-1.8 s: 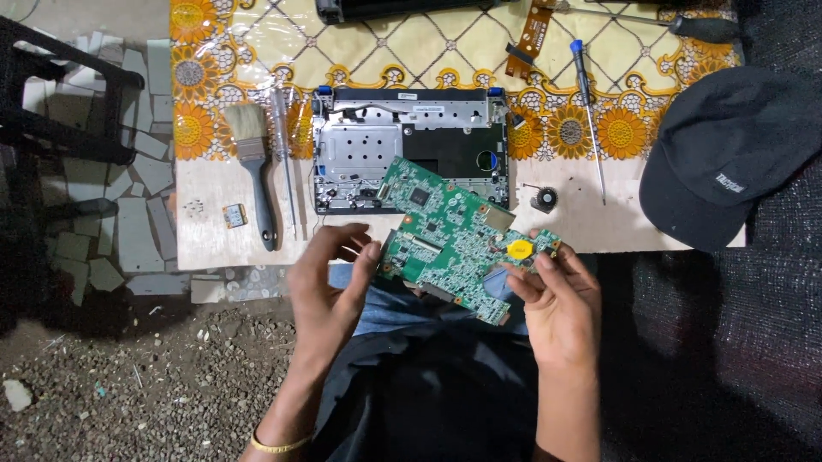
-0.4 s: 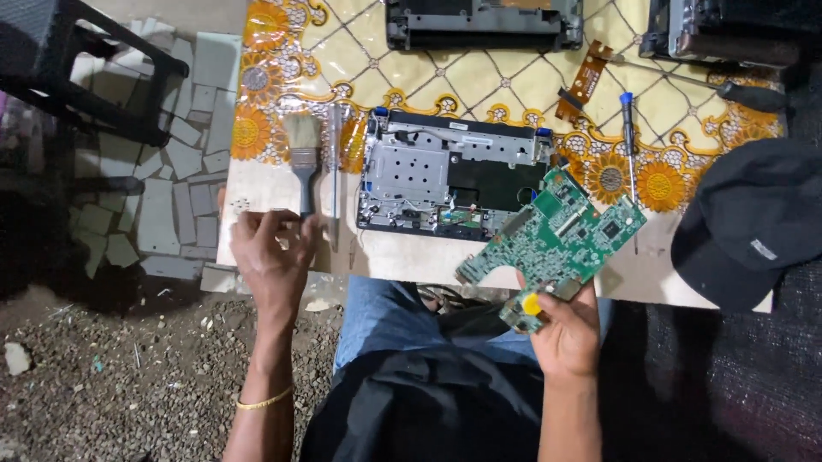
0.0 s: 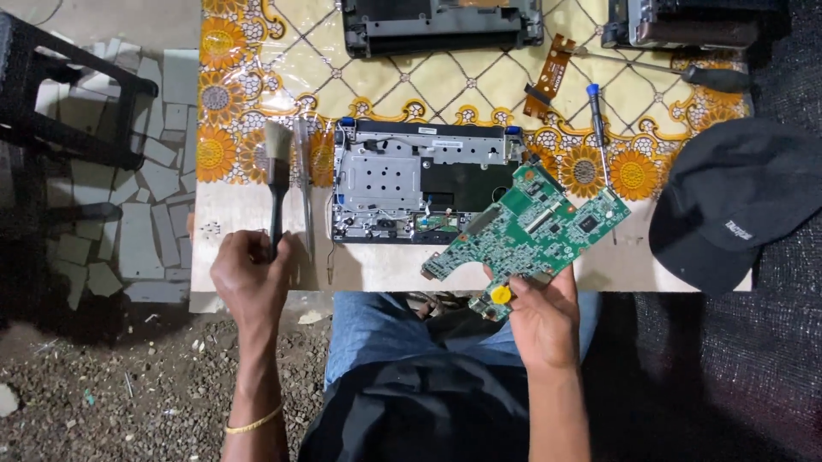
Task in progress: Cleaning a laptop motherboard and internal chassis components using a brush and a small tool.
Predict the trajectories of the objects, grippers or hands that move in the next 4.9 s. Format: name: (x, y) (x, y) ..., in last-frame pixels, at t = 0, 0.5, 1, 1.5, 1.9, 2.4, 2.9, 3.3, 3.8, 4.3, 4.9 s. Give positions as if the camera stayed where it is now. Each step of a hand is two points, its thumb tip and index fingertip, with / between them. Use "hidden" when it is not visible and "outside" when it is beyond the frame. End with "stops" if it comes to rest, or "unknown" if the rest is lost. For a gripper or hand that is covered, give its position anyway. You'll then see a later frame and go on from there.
green laptop motherboard: (532, 234) (542, 239) (513, 246) (516, 250) (504, 249) (485, 254) (466, 267) (480, 269) (527, 264) (551, 264) (551, 262)
paintbrush with dark gray handle: (277, 193) (403, 278) (444, 326) (414, 303) (448, 321) (436, 349) (448, 315) (454, 328) (480, 362) (469, 346) (459, 351)
left hand: (284, 239)/(270, 248) (342, 331)/(330, 307) (363, 409)/(361, 383) (386, 363)/(386, 355) (422, 363)/(418, 356) (400, 377)/(404, 357) (400, 374)/(410, 338) (411, 386)/(414, 372) (459, 384)/(458, 376) (429, 385)/(431, 377) (439, 375)/(423, 389)
right hand: (516, 285)/(554, 231) (541, 279)/(555, 246) (539, 283)/(538, 256) (539, 283)/(530, 262) (512, 302)/(514, 263) (499, 309)/(499, 272) (480, 321)/(482, 292) (494, 319)/(493, 292) (552, 316)/(542, 261) (564, 315)/(566, 266) (567, 314)/(574, 261)

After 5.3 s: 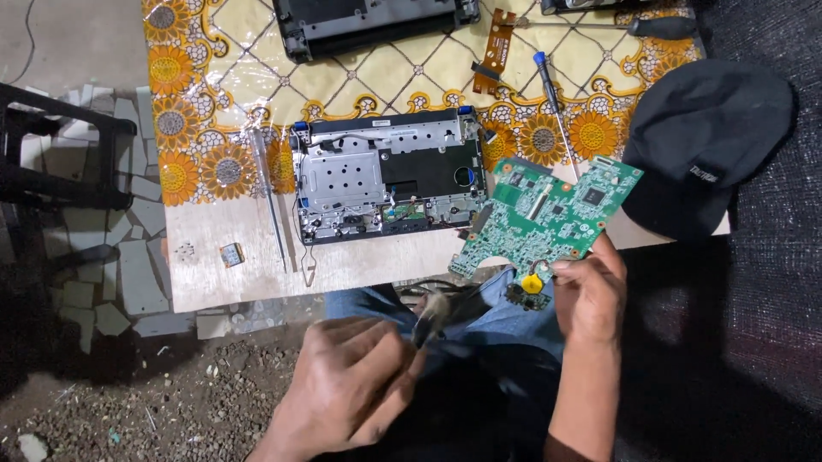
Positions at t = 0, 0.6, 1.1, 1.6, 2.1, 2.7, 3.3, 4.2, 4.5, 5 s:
green laptop motherboard: (545, 221) (561, 216) (567, 201) (565, 198) (554, 199) (539, 208) (526, 215) (523, 224) (516, 234) (522, 255)
paintbrush with dark gray handle: (414, 344) (410, 317) (444, 353) (430, 318) (433, 331) (432, 300) (453, 343) (443, 291) (470, 298) (454, 304)
left hand: (414, 364)/(396, 375) (394, 349)/(400, 352) (422, 360)/(429, 364) (396, 355)/(408, 341) (397, 367)/(400, 356) (415, 335)/(423, 303) (445, 357)/(446, 363) (429, 334)/(425, 325) (452, 349)/(440, 331) (434, 349)/(436, 320)
right hand: (566, 274)/(573, 219) (572, 272)/(587, 199) (553, 259)/(612, 201) (559, 252)/(612, 199) (566, 250)/(590, 208) (544, 259)/(577, 206) (542, 254)/(561, 210) (565, 253)/(549, 228) (578, 246)/(543, 215) (580, 252)/(549, 274)

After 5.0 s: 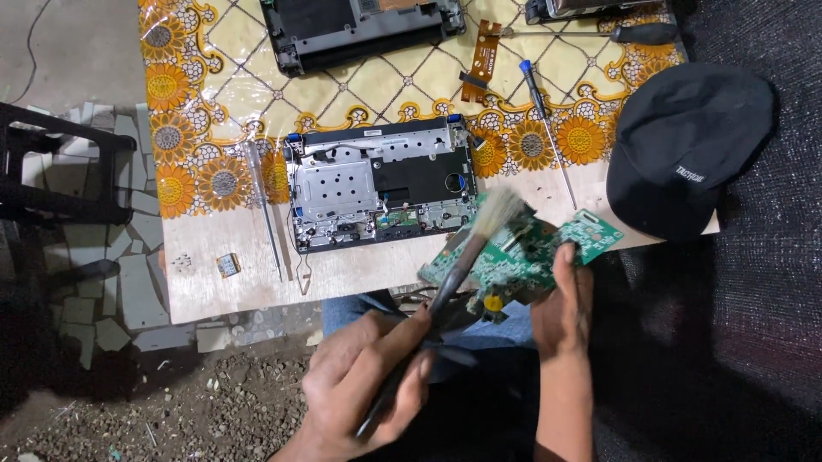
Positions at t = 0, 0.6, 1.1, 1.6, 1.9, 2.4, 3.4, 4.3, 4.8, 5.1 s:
green laptop motherboard: (514, 257) (515, 263) (499, 279) (487, 279) (480, 285) (488, 280) (540, 258) (529, 264) (519, 269) (513, 265)
paintbrush with dark gray handle: (441, 305) (427, 336) (467, 328) (464, 358) (473, 326) (460, 363) (425, 315) (428, 343) (456, 351) (461, 362)
left hand: (422, 351)/(423, 322) (413, 374)/(416, 369) (451, 369)/(452, 366) (456, 384)/(442, 396) (458, 363)/(451, 367) (453, 385)/(440, 387) (414, 341)/(417, 338) (430, 395)/(421, 385) (445, 398)/(435, 395) (442, 392)/(437, 395)
right hand: (569, 252)/(542, 275) (585, 250)/(558, 231) (584, 262)/(563, 228) (578, 258)/(547, 224) (579, 272)/(529, 237) (562, 254)/(541, 238) (618, 243)/(581, 222) (609, 245)/(570, 228) (600, 251)/(565, 232) (593, 250)/(564, 235)

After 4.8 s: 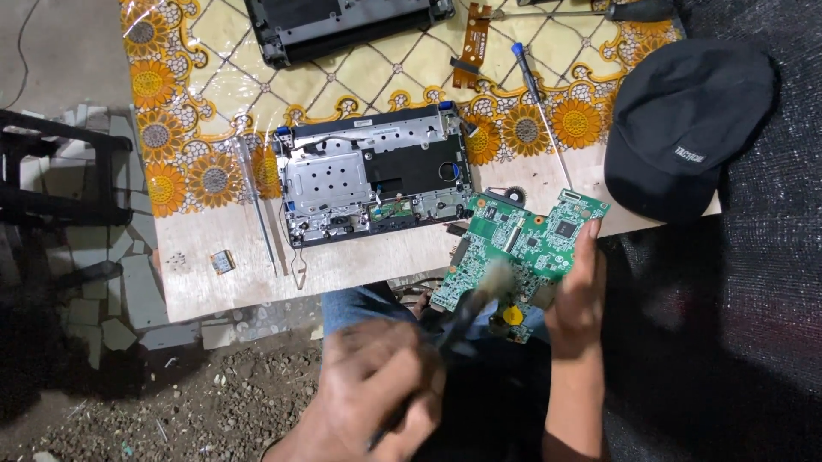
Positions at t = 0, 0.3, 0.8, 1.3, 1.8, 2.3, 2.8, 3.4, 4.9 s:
green laptop motherboard: (518, 257) (512, 253) (515, 262) (517, 259) (514, 265) (504, 260) (489, 271) (474, 292) (518, 232)
paintbrush with dark gray handle: (447, 344) (452, 355) (431, 312) (432, 356) (414, 304) (438, 315) (469, 375) (463, 323) (426, 306)
left hand: (436, 391)/(426, 389) (433, 386)/(428, 389) (417, 354)/(416, 353) (405, 358)/(399, 363) (396, 346)/(397, 344) (424, 350)/(422, 350) (461, 391)/(455, 398) (454, 359)/(448, 361) (422, 338)/(423, 335)
right hand: (600, 235)/(565, 217) (592, 235)/(564, 220) (580, 245)/(554, 248) (591, 235)/(544, 243) (586, 243)/(557, 224) (579, 251)/(562, 211) (584, 251)/(541, 210) (575, 264)/(500, 239) (593, 229)/(565, 215)

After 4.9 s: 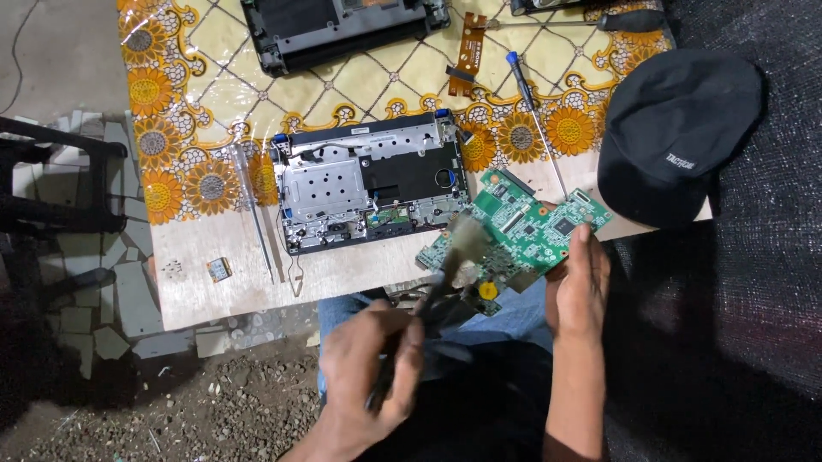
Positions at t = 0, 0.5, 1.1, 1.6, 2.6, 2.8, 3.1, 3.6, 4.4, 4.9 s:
green laptop motherboard: (514, 236) (514, 232) (516, 229) (531, 218) (533, 226) (531, 227) (539, 213) (533, 207) stops
paintbrush with dark gray handle: (424, 308) (379, 293) (377, 306) (385, 351) (381, 323) (416, 363) (368, 322) (396, 303) (402, 314) hidden
left hand: (419, 341)/(420, 337) (365, 322)/(366, 323) (360, 343)/(358, 340) (351, 359)/(352, 365) (336, 375)/(331, 372) (377, 380)/(377, 380) (332, 354)/(326, 359) (383, 336)/(385, 328) (390, 346)/(393, 345) unknown
right hand: (587, 232)/(559, 219) (556, 243)/(559, 217) (561, 231)/(559, 202) (587, 220)/(578, 205) (579, 231)/(568, 217) (576, 232)/(566, 223) (594, 231)/(586, 207) (573, 246)/(574, 215) (562, 252)/(580, 213) (573, 244)/(572, 246)

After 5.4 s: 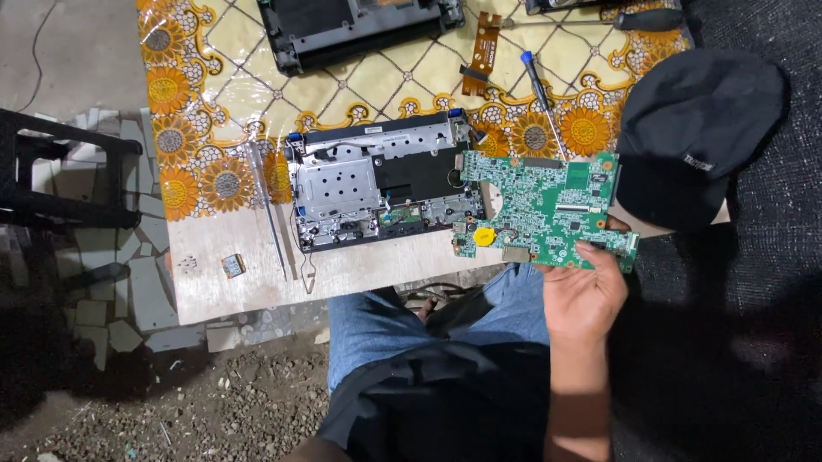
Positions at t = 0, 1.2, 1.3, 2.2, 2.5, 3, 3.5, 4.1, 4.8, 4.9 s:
green laptop motherboard: (542, 209) (544, 212) (547, 214) (498, 227) (489, 232) (481, 239) (473, 251) (478, 245) (470, 233) (470, 234)
paintbrush with dark gray handle: hidden hidden hidden (386, 320) (425, 331) (423, 313) (480, 348) (458, 341) (432, 322) (425, 315)
left hand: (616, 455)/(624, 461) (562, 371)/(572, 361) (539, 461)/outside (377, 349)/(387, 311) (415, 355)/(427, 336) (413, 339)/(419, 321) (464, 375)/(470, 356) (455, 368)/(450, 353) (424, 348)/(421, 340) (420, 344)/(416, 332)
right hand: (583, 245)/(588, 242) (585, 253)/(583, 225) (586, 255)/(584, 226) (540, 273)/(549, 233) (534, 281)/(531, 264) (533, 283)/(526, 283) (528, 283)/(523, 268) (535, 282)/(525, 273) (525, 266)/(518, 268) (525, 266)/(516, 265)

